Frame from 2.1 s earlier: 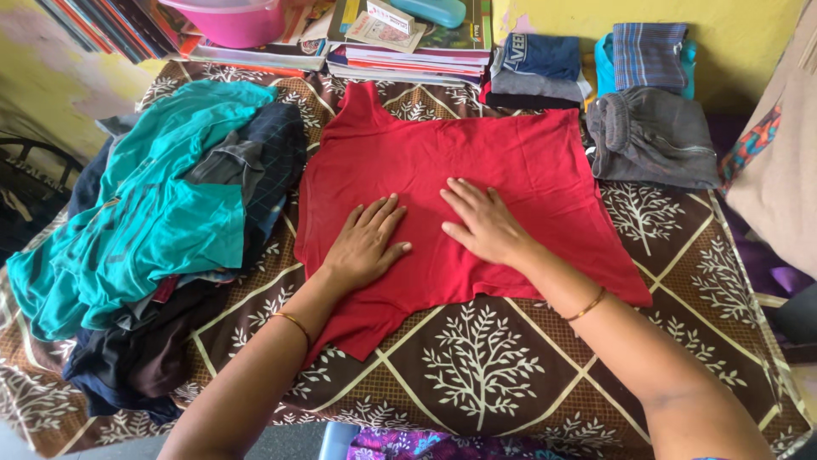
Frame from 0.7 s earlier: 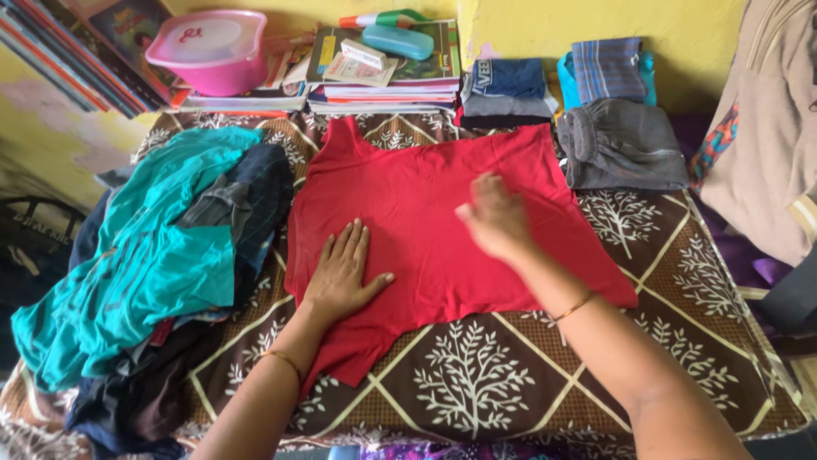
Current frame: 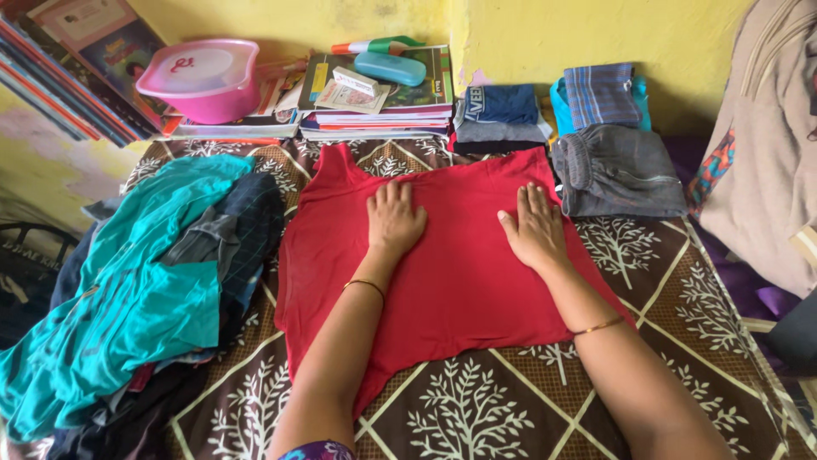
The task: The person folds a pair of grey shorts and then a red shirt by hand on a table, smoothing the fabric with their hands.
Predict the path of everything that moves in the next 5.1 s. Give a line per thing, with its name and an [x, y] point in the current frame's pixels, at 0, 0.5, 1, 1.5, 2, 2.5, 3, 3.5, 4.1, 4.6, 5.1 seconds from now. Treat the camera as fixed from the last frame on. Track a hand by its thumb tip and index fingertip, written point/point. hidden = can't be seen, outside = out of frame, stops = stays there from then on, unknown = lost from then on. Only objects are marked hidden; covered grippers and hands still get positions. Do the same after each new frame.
left hand: [421, 209]/[405, 185] [425, 215]/[407, 192] [423, 201]/[400, 176] [388, 175]/[383, 174] [376, 187]/[375, 180] [294, 200]/[288, 197] [314, 200]/[301, 197] [318, 189]/[299, 179] [304, 206]/[304, 200] [332, 200]/[339, 195] [359, 217]/[339, 189]
right hand: [501, 214]/[524, 187] [438, 225]/[445, 200] [505, 180]/[528, 158] [502, 179]/[526, 157] [501, 178]/[524, 156] [496, 180]/[514, 158] [318, 266]/[309, 229] [315, 267]/[306, 231] [315, 268]/[306, 230] [366, 202]/[368, 199] [364, 207]/[371, 183]

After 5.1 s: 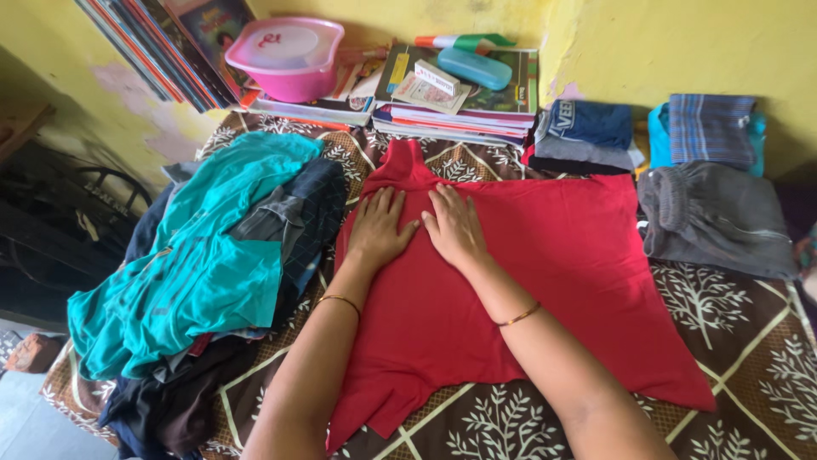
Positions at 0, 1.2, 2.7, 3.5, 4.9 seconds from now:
red T-shirt: [500, 279] [500, 279] [489, 253] [489, 251] [499, 255]
left hand: [416, 223]/[399, 189] [391, 321]/[389, 299] [349, 286]/[358, 257] [331, 260]/[323, 237] [357, 309]/[360, 294]
right hand: [423, 213]/[434, 188] [527, 319]/[535, 293] [594, 313]/[595, 278] [657, 264]/[650, 254] [661, 293]/[654, 274]

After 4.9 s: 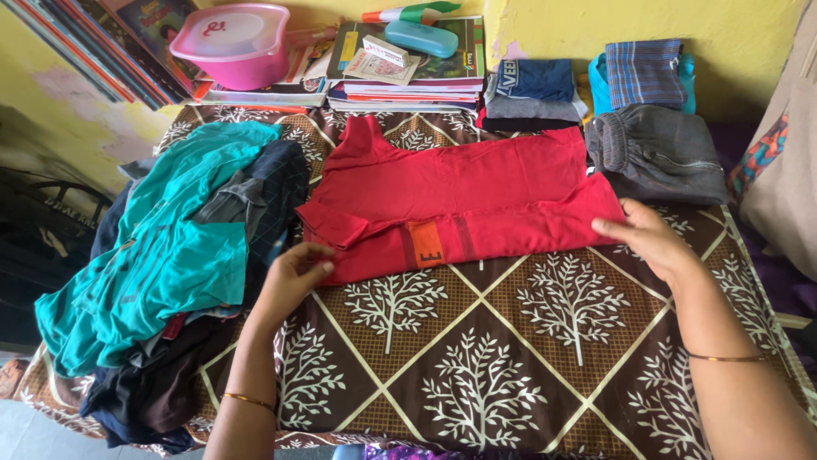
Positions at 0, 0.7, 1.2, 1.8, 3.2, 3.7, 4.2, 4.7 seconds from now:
red T-shirt: [457, 208] [450, 228] [460, 232] [464, 222] [461, 230] [461, 223] stops
left hand: [329, 268]/[330, 254] [313, 283]/[309, 252] [327, 236]/[325, 230] [338, 262]/[319, 275] [381, 291]/[368, 270] [371, 286]/[326, 239] stops
right hand: [600, 221]/[595, 207] [542, 232]/[544, 224] [391, 254]/[372, 236] [392, 251]/[383, 225] [360, 244]/[349, 229] [347, 257]/[343, 224] [370, 224]/[381, 211] [355, 247]/[353, 238]

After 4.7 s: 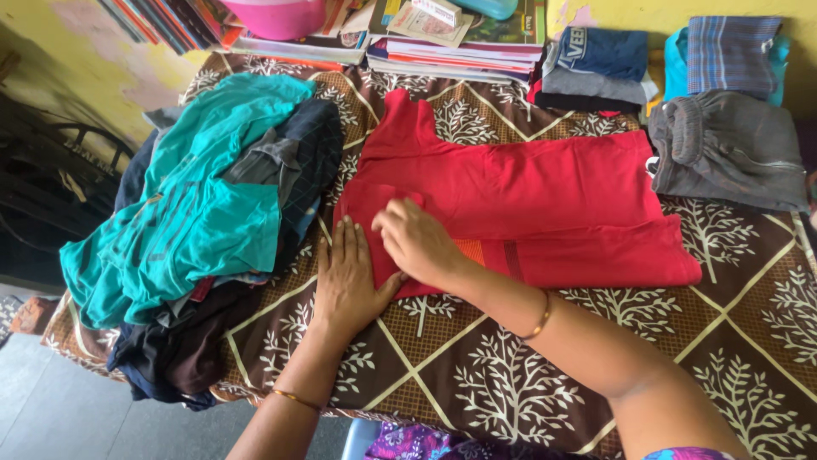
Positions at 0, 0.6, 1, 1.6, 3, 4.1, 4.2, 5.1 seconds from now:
left hand: [402, 277]/[357, 227] [406, 260]/[395, 216] [388, 243]/[368, 203] [331, 213]/[342, 234] [418, 258]/[412, 232] [501, 223]/[480, 176] [501, 224]/[478, 176] [370, 170]/[356, 163]
right hand: [384, 236]/[382, 226] [402, 240]/[411, 198] [457, 195]/[473, 166] [391, 215]/[397, 201] [556, 241]/[554, 231] [503, 181]/[497, 178] [492, 177]/[489, 168] [577, 162]/[563, 138]

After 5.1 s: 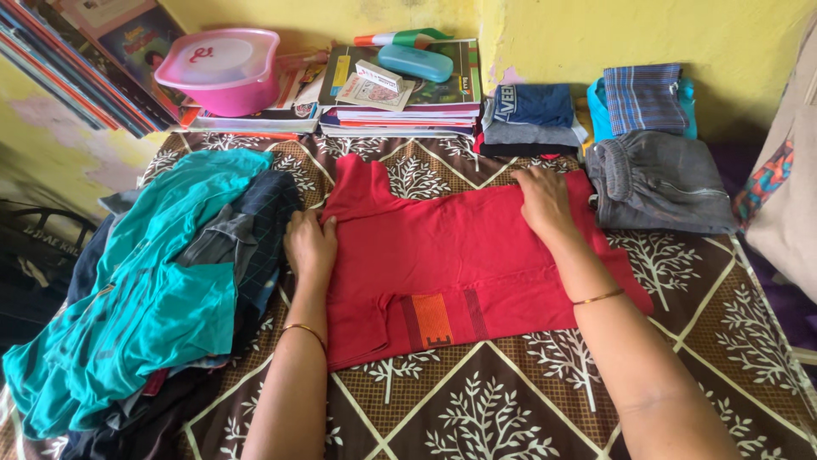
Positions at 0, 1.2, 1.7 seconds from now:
red T-shirt: [462, 266] [458, 292] [459, 284]
left hand: [334, 219]/[320, 214] [315, 264]/[311, 251] [315, 263]/[306, 247]
right hand: [531, 195]/[515, 173] [516, 245]/[514, 238] [373, 246]/[377, 239]

